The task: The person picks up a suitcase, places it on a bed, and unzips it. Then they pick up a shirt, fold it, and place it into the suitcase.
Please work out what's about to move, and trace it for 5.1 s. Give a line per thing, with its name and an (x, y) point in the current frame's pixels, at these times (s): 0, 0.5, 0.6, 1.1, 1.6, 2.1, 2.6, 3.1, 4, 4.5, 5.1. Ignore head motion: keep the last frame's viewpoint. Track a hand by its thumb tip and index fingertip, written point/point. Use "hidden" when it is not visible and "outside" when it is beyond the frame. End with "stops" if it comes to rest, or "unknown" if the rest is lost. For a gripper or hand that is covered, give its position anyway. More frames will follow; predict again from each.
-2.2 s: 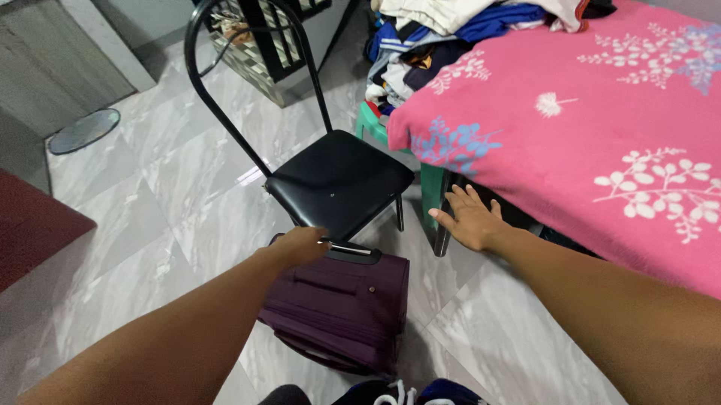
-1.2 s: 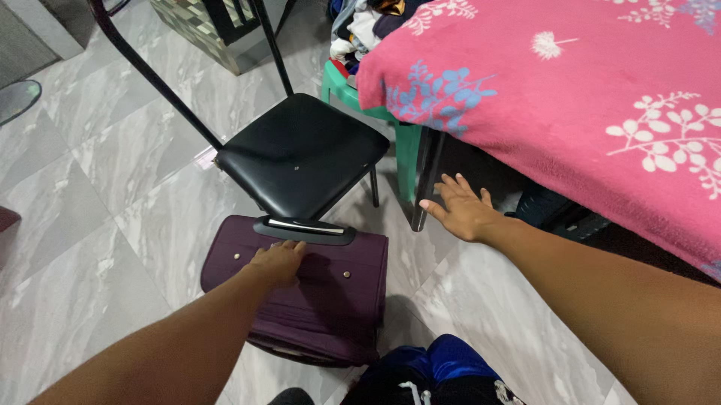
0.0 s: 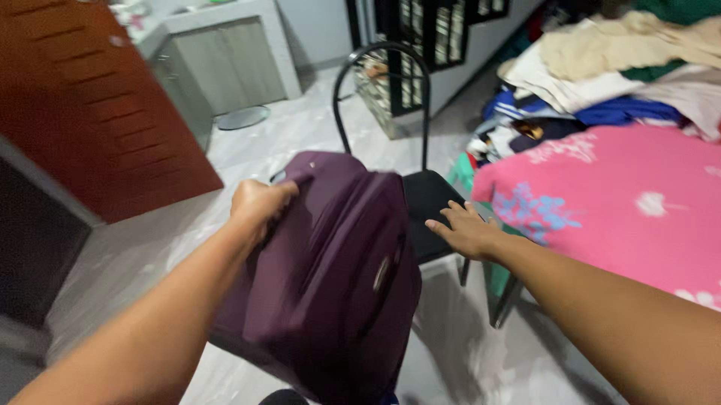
purple fabric suitcase: (321, 270) (336, 192) (349, 177) (375, 160) (330, 170) (330, 174) (332, 159) (328, 131) (360, 168) (362, 184) (359, 187)
left hand: (292, 190)/(284, 206) (298, 119)/(288, 133) (306, 111)/(295, 125) (338, 108)/(326, 121) (270, 140)/(264, 146) (268, 154)/(267, 167) (272, 136)/(271, 148) (253, 105)/(251, 114) (276, 159)/(274, 164) (276, 189)/(284, 196) (278, 195)/(284, 207)
right hand: (429, 225)/(445, 210) (422, 213)/(437, 207) (439, 211)/(451, 208) (460, 193)/(472, 198) (424, 146)/(436, 127) (386, 129)/(387, 116) (385, 111)/(383, 115) (374, 80)/(372, 81) (445, 164)/(443, 169) (454, 212)/(453, 208) (451, 216)/(461, 215)

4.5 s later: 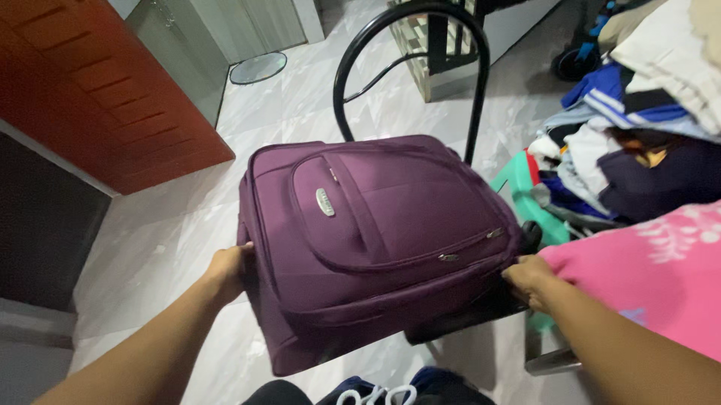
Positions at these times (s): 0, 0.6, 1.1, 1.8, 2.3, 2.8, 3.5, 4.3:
purple fabric suitcase: (374, 242) (371, 249) (372, 250) (365, 250) (377, 245) (385, 253) (379, 264) (381, 279)
left hand: (250, 244)/(263, 250) (251, 255)/(262, 268) (252, 254)/(263, 261) (257, 270)/(258, 260) (264, 283)/(257, 264) (263, 279)/(261, 278) (248, 272)/(268, 279) (222, 292)/(266, 311)
right hand: (506, 278)/(505, 271) (502, 290)/(518, 288) (519, 277)/(516, 277) (517, 271)/(518, 265) (527, 234)/(518, 225) (477, 180)/(479, 180) (466, 200)/(468, 198) (485, 200)/(484, 194)

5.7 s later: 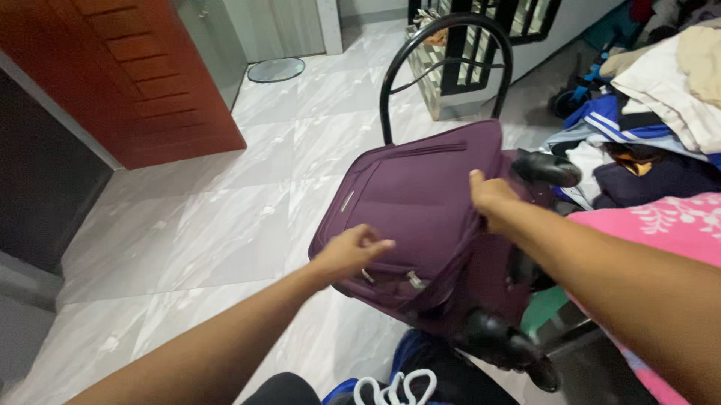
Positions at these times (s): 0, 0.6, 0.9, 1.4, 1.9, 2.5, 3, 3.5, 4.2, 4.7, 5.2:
purple fabric suitcase: (434, 236) (379, 286) (364, 307) (366, 303) (338, 304) (297, 303) (317, 282) (343, 260) (401, 242) (449, 208) (443, 214)
left hand: (391, 244)/(376, 238) (333, 257)/(338, 227) (341, 268)/(338, 245) (300, 276)/(315, 281) (300, 252)/(309, 255) (197, 265)/(210, 265) (181, 252)/(218, 251) (202, 222)/(242, 234) (280, 174)/(306, 195) (352, 141)/(363, 169) (362, 163)/(371, 176)
right hand: (477, 168)/(494, 193) (381, 194)/(376, 204) (364, 231)/(357, 235) (350, 247)/(341, 252) (365, 231)/(354, 256) (388, 239)/(400, 253) (420, 243)/(414, 263) (467, 228)/(473, 247) (526, 242)/(531, 260) (553, 245)/(553, 267) (501, 271)/(498, 282)

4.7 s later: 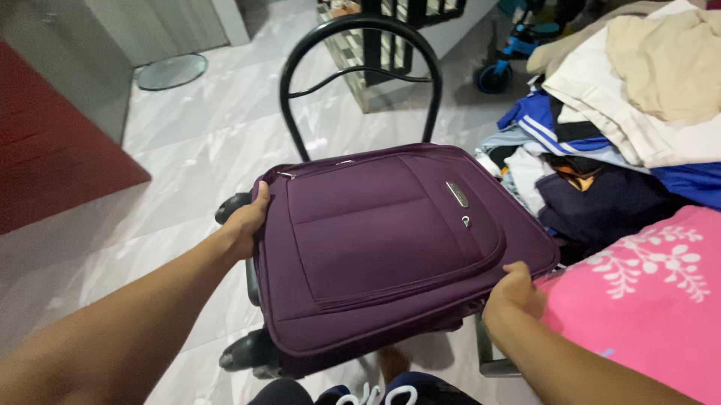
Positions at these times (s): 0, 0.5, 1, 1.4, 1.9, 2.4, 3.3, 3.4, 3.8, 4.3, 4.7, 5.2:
purple fabric suitcase: (394, 245) (390, 235) (397, 230) (378, 230) (366, 231) (363, 233) (369, 227) (372, 229) (375, 232) (385, 239) (391, 237) (395, 234)
left hand: (265, 184)/(287, 210) (287, 198)/(301, 209) (283, 272)/(293, 274) (269, 260)/(279, 249) (247, 264)/(259, 239) (250, 248)/(257, 233) (253, 301)/(242, 300) (257, 298)/(251, 304) (267, 306)/(264, 312) (315, 322)/(318, 318) (330, 317)/(313, 323) (312, 315)/(315, 313)
right hand: (509, 268)/(512, 290) (459, 286)/(458, 295) (417, 282)/(410, 295) (399, 276)/(392, 291) (380, 289)/(373, 308) (378, 286)/(370, 307) (380, 292)/(364, 314) (381, 298)/(364, 318) (378, 291)/(371, 302) (358, 311)/(350, 313) (341, 306)/(326, 312) (336, 309)/(328, 307)

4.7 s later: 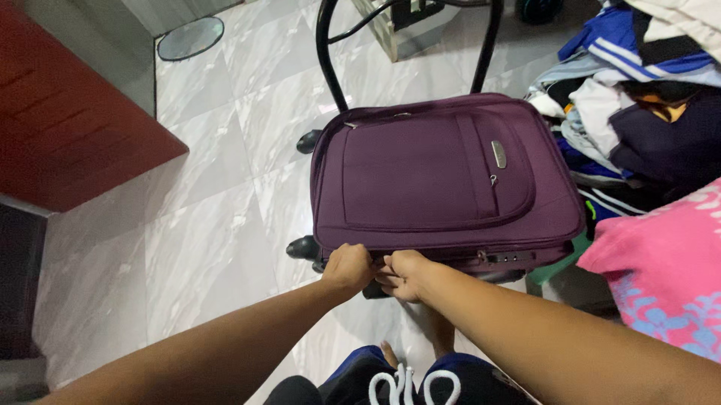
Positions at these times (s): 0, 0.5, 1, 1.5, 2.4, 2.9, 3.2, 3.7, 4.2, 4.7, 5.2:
purple fabric suitcase: (442, 182) (447, 179) (443, 178) (432, 188) (413, 193) (433, 190) (452, 196) (464, 200) (461, 201) (440, 201) (424, 193)
left hand: (382, 265)/(366, 271) (365, 263)/(367, 261) (348, 266)/(368, 238) (339, 245)/(365, 229) (294, 225)/(316, 219) (311, 234)/(310, 217) (326, 261)/(324, 215) (317, 258)/(318, 226) (300, 242)/(302, 214) (291, 208)/(281, 196) (265, 177)/(279, 183)
right hand: (391, 258)/(375, 264) (385, 261)/(378, 258) (386, 264)/(391, 277) (486, 265)/(497, 266) (572, 229)/(575, 231) (568, 158)/(571, 159) (549, 124)/(549, 123) (523, 114)/(523, 107) (530, 114)/(534, 111) (545, 135)/(554, 136) (544, 175)/(536, 195)

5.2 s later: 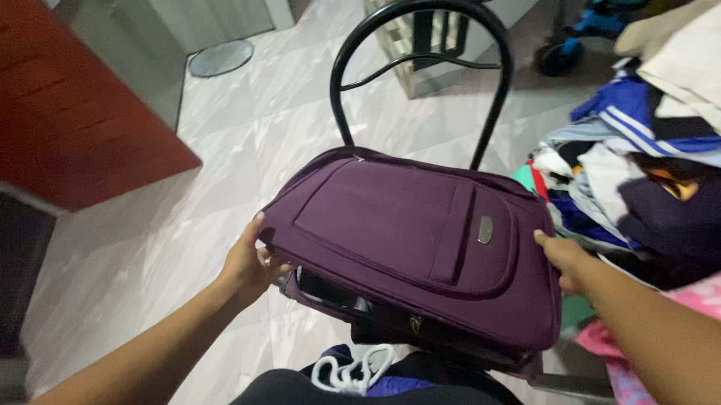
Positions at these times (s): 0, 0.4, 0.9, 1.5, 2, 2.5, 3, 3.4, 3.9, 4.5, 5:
purple fabric suitcase: (415, 250) (407, 255) (418, 197) (406, 202) (390, 204) (399, 202) (407, 189) stops
left hand: (260, 220)/(274, 224) (253, 203)/(270, 212) (277, 170)/(285, 166) (284, 258)/(288, 251) (270, 285)/(270, 286) (275, 298)/(273, 296) (316, 294)/(311, 292) (389, 233)/(391, 231) (517, 241)/(516, 242) (662, 315)/(657, 307) (648, 305)/(661, 285)
right hand: (535, 233)/(528, 251) (595, 225)/(568, 232) (563, 76)/(573, 45) (524, 183)/(536, 173) (503, 279)/(504, 265) (507, 299)/(508, 286) (531, 270)/(533, 266) (590, 273)/(585, 271) outside outside outside

